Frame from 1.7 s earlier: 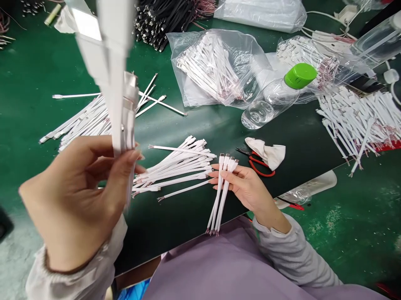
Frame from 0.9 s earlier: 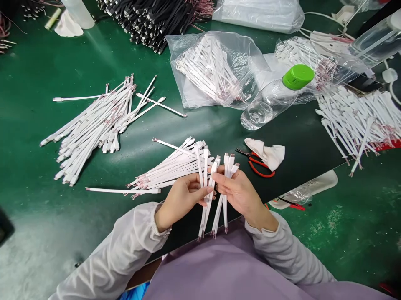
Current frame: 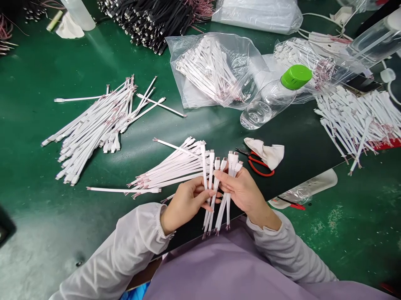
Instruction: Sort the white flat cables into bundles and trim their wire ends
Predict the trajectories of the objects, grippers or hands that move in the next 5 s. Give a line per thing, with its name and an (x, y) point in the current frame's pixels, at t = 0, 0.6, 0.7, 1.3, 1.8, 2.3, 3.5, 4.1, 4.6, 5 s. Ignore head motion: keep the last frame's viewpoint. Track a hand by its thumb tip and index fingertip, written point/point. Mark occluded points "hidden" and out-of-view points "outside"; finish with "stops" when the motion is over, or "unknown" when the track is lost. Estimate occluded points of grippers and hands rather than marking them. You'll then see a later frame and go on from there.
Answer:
large bundle of white flat cables: (228, 190) (228, 190) (230, 188) (227, 188) (228, 196) (219, 199) (224, 188) (226, 185) (224, 189) (223, 190)
small bunch of white flat cables: hidden hidden hidden hidden (179, 154) (169, 169) (202, 193) stops
left hand: (222, 190)/(218, 188) (222, 192)/(224, 194) (223, 194)/(225, 195) (184, 155)/(184, 152) (176, 162)/(171, 160) (183, 167)/(179, 172) (213, 191)/(209, 190) (214, 194)/(210, 192) (213, 195)/(209, 191) (209, 188)/(208, 191)
right hand: (214, 172)/(220, 175) (218, 167)/(223, 172) (219, 165)/(224, 171) (231, 161)/(228, 170) (220, 168)/(211, 173) (204, 172)/(194, 174) (210, 167)/(214, 173) (220, 158)/(219, 171) (214, 163)/(216, 174) (210, 170)/(220, 178)

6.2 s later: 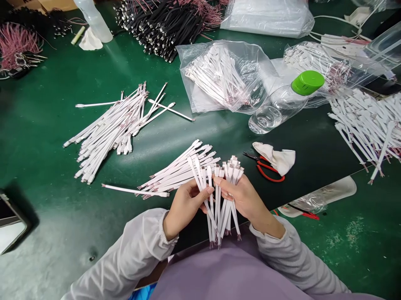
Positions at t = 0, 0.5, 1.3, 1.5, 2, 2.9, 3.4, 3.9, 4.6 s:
large bundle of white flat cables: (228, 196) (226, 198) (227, 199) (228, 197) (228, 197) (231, 200) (234, 195) (224, 205) (235, 201)
small bunch of white flat cables: (206, 198) (208, 202) (210, 205) (207, 198) (211, 202) (215, 206) hidden hidden hidden
small bunch of white flat cables: hidden hidden hidden hidden hidden hidden hidden (178, 165) (172, 145)
left hand: (218, 189)/(213, 189) (221, 197)/(215, 192) (222, 198)/(218, 193) (216, 185)/(217, 190) (224, 198)/(218, 201) (227, 205)/(233, 217) (216, 187)/(219, 191) (200, 163)/(204, 175) (170, 153)/(167, 151)
right hand: (214, 177)/(223, 184) (213, 183)/(214, 186) (211, 187)/(214, 186) (213, 180)/(216, 182) (216, 173)/(225, 185) (213, 180)/(219, 180) (223, 172)/(223, 172) (208, 187)/(207, 191) (226, 173)/(220, 170)

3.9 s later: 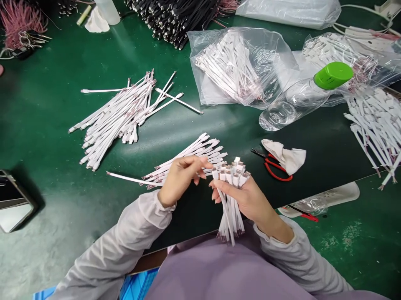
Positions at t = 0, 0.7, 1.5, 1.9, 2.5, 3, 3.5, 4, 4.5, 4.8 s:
large bundle of white flat cables: (230, 200) (241, 197) (237, 196) (236, 196) (238, 191) (236, 190) (233, 193) (234, 194) (240, 188) (238, 190)
small bunch of white flat cables: (185, 157) (179, 136) (135, 181) (107, 172) (212, 182) (213, 181) (210, 182) (210, 182) (213, 182) (219, 193)
left hand: (208, 156)/(210, 169) (177, 144)/(174, 142) (138, 181)/(137, 189) (122, 180)/(124, 180) (225, 181)/(223, 178) (227, 182)/(225, 181) (230, 188)/(220, 186) (229, 185)/(224, 186) (224, 179)/(227, 187) (229, 191)/(225, 195)
right hand: (215, 180)/(212, 185) (234, 168)/(227, 165) (233, 163)/(222, 163) (231, 165)/(221, 167) (229, 167)/(230, 171) (228, 166)/(230, 172) (222, 176)/(219, 177) (220, 172)/(217, 169) (234, 162)/(231, 163) (228, 168)/(231, 171)

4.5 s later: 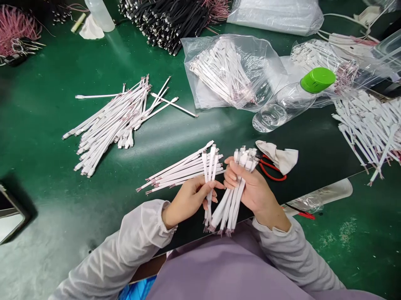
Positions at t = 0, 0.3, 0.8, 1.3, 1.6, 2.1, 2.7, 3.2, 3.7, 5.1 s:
large bundle of white flat cables: (236, 190) (234, 191) (234, 188) (237, 189) (236, 191) (237, 193) (288, 174) (281, 179) (261, 188) (258, 193)
small bunch of white flat cables: (209, 185) (216, 196) (213, 198) (209, 210) (205, 212) (203, 210) (208, 213) (211, 207) (211, 209) hidden
crumpled white cloth: (279, 156) (279, 156) (279, 156) (279, 156) (279, 156) (279, 156) (264, 145) (259, 186) (244, 190) (271, 152)
red-handled snips: (269, 167) (269, 167) (269, 167) (269, 167) (269, 167) (269, 167) (267, 164) (273, 164) (279, 164) (279, 164)
left hand: (220, 181)/(223, 189) (225, 193)/(222, 197) (222, 186)/(221, 194) (225, 190)/(225, 197) (222, 184)/(220, 196) (222, 185)/(217, 197) (228, 186)/(228, 180) (242, 178)/(236, 184) (237, 179)/(233, 185) (210, 183)/(213, 168)
right hand: (229, 164)/(226, 166) (224, 171)/(227, 173) (224, 167)/(228, 173) (221, 167)/(230, 179) (225, 165)/(222, 176) (220, 174)/(226, 183) (258, 156)/(259, 155) (247, 164)/(257, 170) (237, 174)/(244, 178) (247, 169)/(242, 174)

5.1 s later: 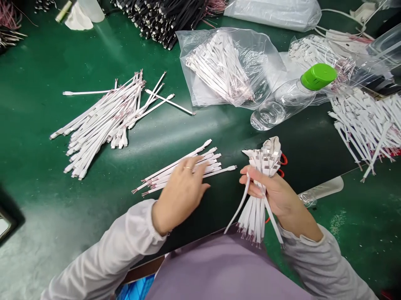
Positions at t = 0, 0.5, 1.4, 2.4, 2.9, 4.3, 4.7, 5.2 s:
large bundle of white flat cables: (257, 193) (254, 195) (216, 152) (211, 160) (209, 168) (212, 162) (210, 166) (214, 163)
small bunch of white flat cables: (182, 170) (202, 160) (184, 168) (179, 171) (185, 170) (184, 165) (190, 171) (192, 173)
left hand: (208, 183)/(211, 167) (201, 172)/(199, 178) (195, 157)/(191, 158) (192, 161)/(189, 166) (197, 159)/(192, 161) (193, 154)/(190, 159) (204, 163)/(197, 167) (205, 166)/(197, 169)
right hand: (246, 168)/(241, 173) (248, 162)/(243, 168) (201, 132)/(206, 136) (198, 141)/(206, 143) (196, 147)/(196, 149) (203, 136)/(192, 137) (192, 147)/(196, 147) (201, 137)/(205, 149)

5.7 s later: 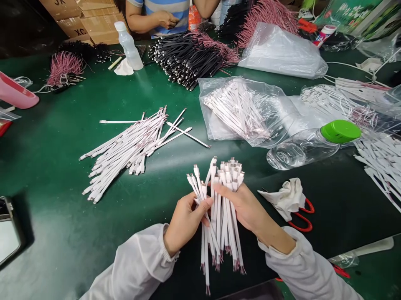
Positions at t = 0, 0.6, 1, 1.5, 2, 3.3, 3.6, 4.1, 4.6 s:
large bundle of white flat cables: (227, 210) (227, 210) (230, 208) (233, 201) (232, 205) (230, 216) (230, 217) (229, 217) (270, 211)
small bunch of white flat cables: (206, 217) (205, 219) (205, 223) (189, 214) (200, 207) (188, 200) (188, 200) (188, 200) (248, 121)
left hand: (216, 198)/(211, 205) (220, 204)/(213, 208) (219, 204)/(218, 214) (201, 189)/(198, 198) (208, 190)/(207, 188) (208, 175)/(202, 186) (209, 177)/(204, 186) (208, 178)/(203, 186) (266, 142)/(257, 129)
right hand: (215, 180)/(214, 184) (218, 181)/(212, 180) (220, 185)/(217, 183) (226, 174)/(225, 174) (222, 176)/(218, 178) (209, 188)/(212, 195) (210, 189)/(213, 197) (209, 191)/(213, 197) (245, 177)/(255, 169)

